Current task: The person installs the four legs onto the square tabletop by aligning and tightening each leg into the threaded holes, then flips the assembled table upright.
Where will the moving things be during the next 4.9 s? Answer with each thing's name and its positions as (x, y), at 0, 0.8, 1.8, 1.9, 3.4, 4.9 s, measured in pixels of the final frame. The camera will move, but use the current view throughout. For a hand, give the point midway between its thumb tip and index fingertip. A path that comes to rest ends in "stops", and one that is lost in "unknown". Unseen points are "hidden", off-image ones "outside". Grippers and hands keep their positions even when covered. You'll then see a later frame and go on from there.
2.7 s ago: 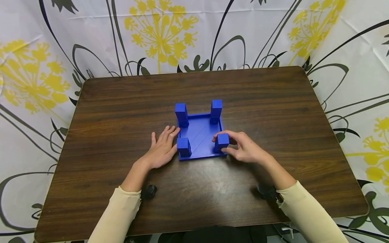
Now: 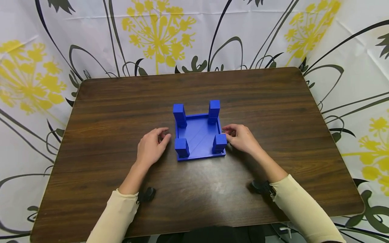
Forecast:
left hand: (163, 132) (170, 138) (167, 137) (167, 137) (170, 136) (170, 134)
right hand: (215, 132) (211, 134) (211, 133) (211, 133) (210, 130) (211, 124)

